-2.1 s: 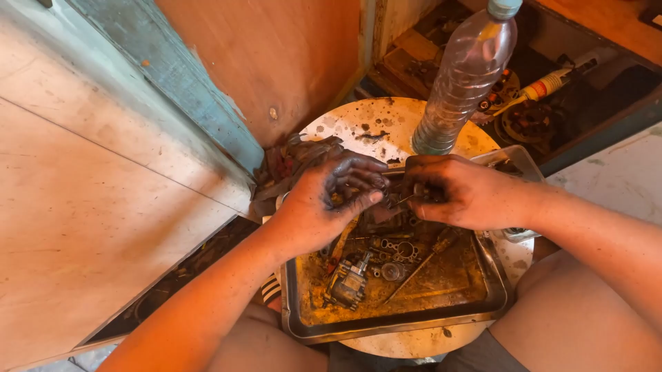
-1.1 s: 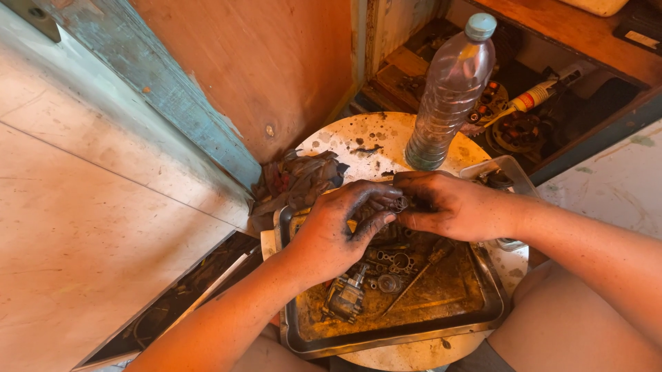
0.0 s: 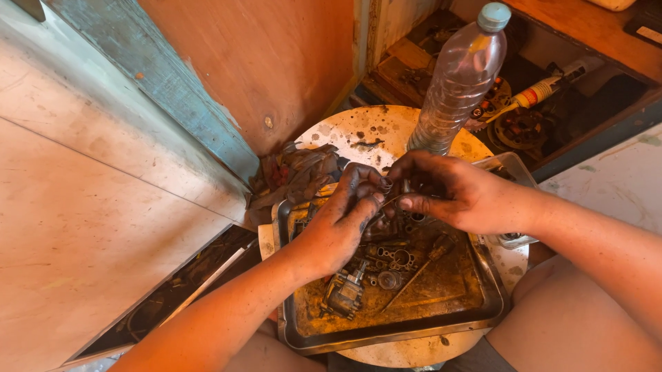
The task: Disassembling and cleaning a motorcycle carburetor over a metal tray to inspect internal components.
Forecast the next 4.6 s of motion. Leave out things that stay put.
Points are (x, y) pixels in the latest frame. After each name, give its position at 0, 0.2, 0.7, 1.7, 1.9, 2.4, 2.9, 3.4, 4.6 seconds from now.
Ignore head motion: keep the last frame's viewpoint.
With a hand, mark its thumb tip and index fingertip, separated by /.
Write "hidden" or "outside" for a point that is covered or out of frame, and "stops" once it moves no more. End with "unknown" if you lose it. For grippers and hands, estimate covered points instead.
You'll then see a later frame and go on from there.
throttle slide with spring and round cap: (394, 194) (393, 190) (390, 182) (382, 184) (382, 185) (383, 188) (387, 184) (389, 172) (395, 155)
left hand: (376, 194)/(383, 184) (373, 197)/(380, 173) (379, 198)/(381, 178) (373, 197)/(373, 188) (371, 196)/(371, 186) (373, 191)/(376, 191) (376, 194)/(376, 175) (359, 190)/(353, 154) (365, 210)/(373, 159)
right hand: (401, 198)/(388, 187) (406, 197)/(397, 178) (409, 188)/(398, 164) (397, 190)/(386, 170) (396, 191)/(386, 172) (392, 198)/(390, 182) (399, 192)/(390, 173) (406, 183)/(411, 148) (409, 155)/(412, 135)

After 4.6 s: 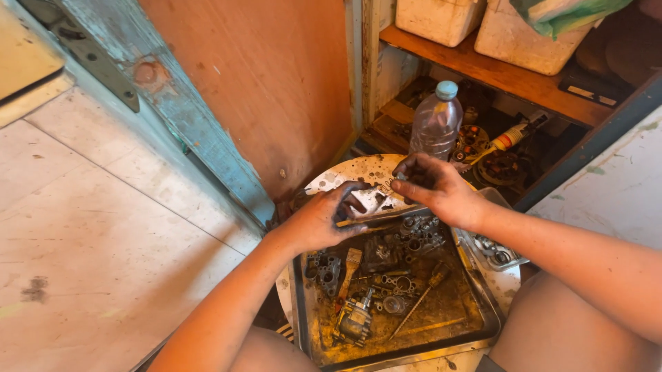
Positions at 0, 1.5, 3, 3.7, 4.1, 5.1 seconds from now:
throttle slide with spring and round cap: (385, 190) (391, 225) (389, 185) (391, 184) (391, 183) (410, 193)
metal carburetor body: (355, 319) (355, 319) (355, 319) (355, 319) (363, 311) (360, 275)
dark carburetor cover with round openings: (326, 272) (326, 272) (325, 244) (314, 250) (310, 253) (310, 253)
left hand: (364, 232)/(367, 193) (306, 292)/(333, 259) (340, 257)/(322, 223) (349, 276)/(338, 235) (371, 328)/(360, 276) (331, 281)/(319, 241)
right hand: (395, 189)/(396, 174) (391, 234)/(382, 214) (402, 192)/(408, 170) (400, 190)/(406, 170) (398, 189)/(404, 169) (435, 188)/(432, 165)

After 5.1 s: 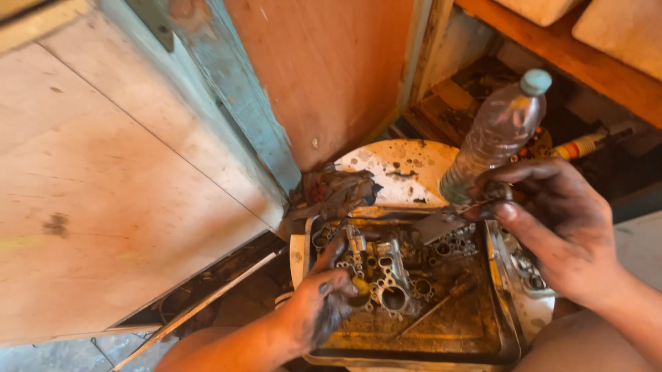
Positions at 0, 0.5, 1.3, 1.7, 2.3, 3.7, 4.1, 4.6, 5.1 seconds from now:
throttle slide with spring and round cap: (468, 212) (488, 190) (452, 226) (443, 238) (447, 250) (412, 308) (413, 314) (412, 309) hidden
metal carburetor body: (381, 277) (386, 239) (392, 253) (397, 261) (399, 269) (393, 294) (391, 297) (392, 296) (396, 300)
left hand: (353, 288)/(344, 234) (404, 263)/(391, 215) (399, 271)/(400, 224) (404, 281)/(410, 232) (407, 296)/(411, 242) (397, 326)/(407, 271) (399, 332)/(406, 271) (397, 333)/(409, 279) (401, 334)/(409, 278)
right hand: (502, 213)/(504, 184) (530, 191)/(541, 169) (479, 243)/(490, 213) (483, 241)/(473, 226) (484, 258)/(473, 238) (415, 329)/(408, 295) (418, 336)/(404, 303) (410, 326)/(402, 313) (428, 343)/(405, 294)

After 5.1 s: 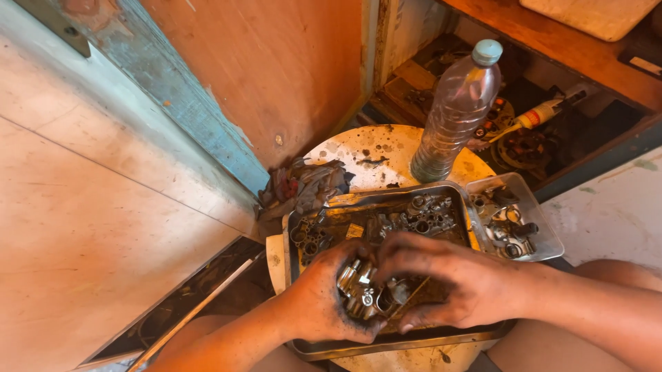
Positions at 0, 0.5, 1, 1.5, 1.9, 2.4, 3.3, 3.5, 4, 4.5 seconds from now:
metal carburetor body: (370, 289) (382, 314) (391, 266) (402, 265) (404, 256) (403, 260) (402, 252) (398, 255) (393, 266) (397, 277)
left hand: (376, 326)/(378, 266) (411, 334)/(379, 283) (388, 288)/(394, 239) (404, 317)/(393, 263) (405, 290)/(398, 243) (400, 291)/(400, 251) (395, 283)/(387, 255) (393, 294)/(376, 256) (365, 280)/(366, 273) (368, 294)/(363, 277)
right hand: (403, 331)/(374, 285) (391, 353)/(350, 257) (403, 296)/(381, 227) (409, 293)/(385, 217) (409, 289)/(385, 214) (409, 286)/(386, 216) (410, 280)/(383, 211) (410, 283)/(380, 213) (417, 289)/(378, 223) (424, 298)/(376, 236)

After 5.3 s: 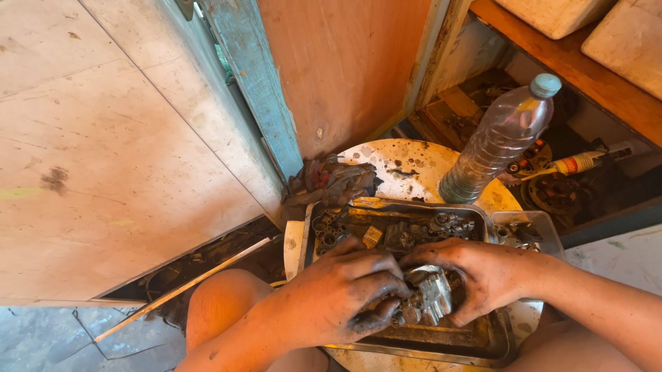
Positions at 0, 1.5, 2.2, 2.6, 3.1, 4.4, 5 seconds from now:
metal carburetor body: (424, 297) (420, 316) (419, 280) (418, 271) (418, 265) (418, 279) (379, 276)
left hand: (395, 302)/(406, 292) (381, 288)/(399, 273) (413, 315)/(402, 277) (412, 299)/(414, 257) (411, 286)/(407, 245) (415, 305)/(415, 262) (361, 302)/(344, 225)
right hand: (451, 330)/(399, 266) (455, 356)/(402, 303) (428, 313)/(407, 236) (424, 305)/(403, 232) (419, 303)/(401, 225) (432, 313)/(399, 250) (392, 323)/(399, 247)

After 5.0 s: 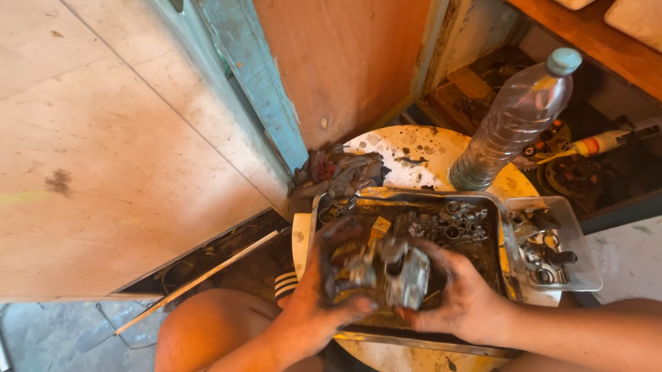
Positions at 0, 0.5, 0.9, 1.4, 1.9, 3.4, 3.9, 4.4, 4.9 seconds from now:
metal carburetor body: (388, 272) (361, 284) (362, 295) (357, 291) (355, 286) (368, 303) (369, 308) (369, 310) (369, 273)
left hand: (368, 302)/(350, 221) (374, 316)/(355, 256) (371, 319)/(355, 264) (366, 319)/(353, 266) (365, 317)/(353, 265) (362, 288)/(394, 268) (366, 296)/(395, 285) (376, 314)/(411, 284) (381, 303)/(380, 266)
right hand: (403, 318)/(408, 242) (401, 306)/(368, 264) (369, 320)/(364, 293) (365, 311)/(355, 286) (368, 309)/(353, 288) (369, 259)/(377, 270) (370, 260)/(376, 265) (367, 287)/(377, 286) (375, 287)/(370, 274)

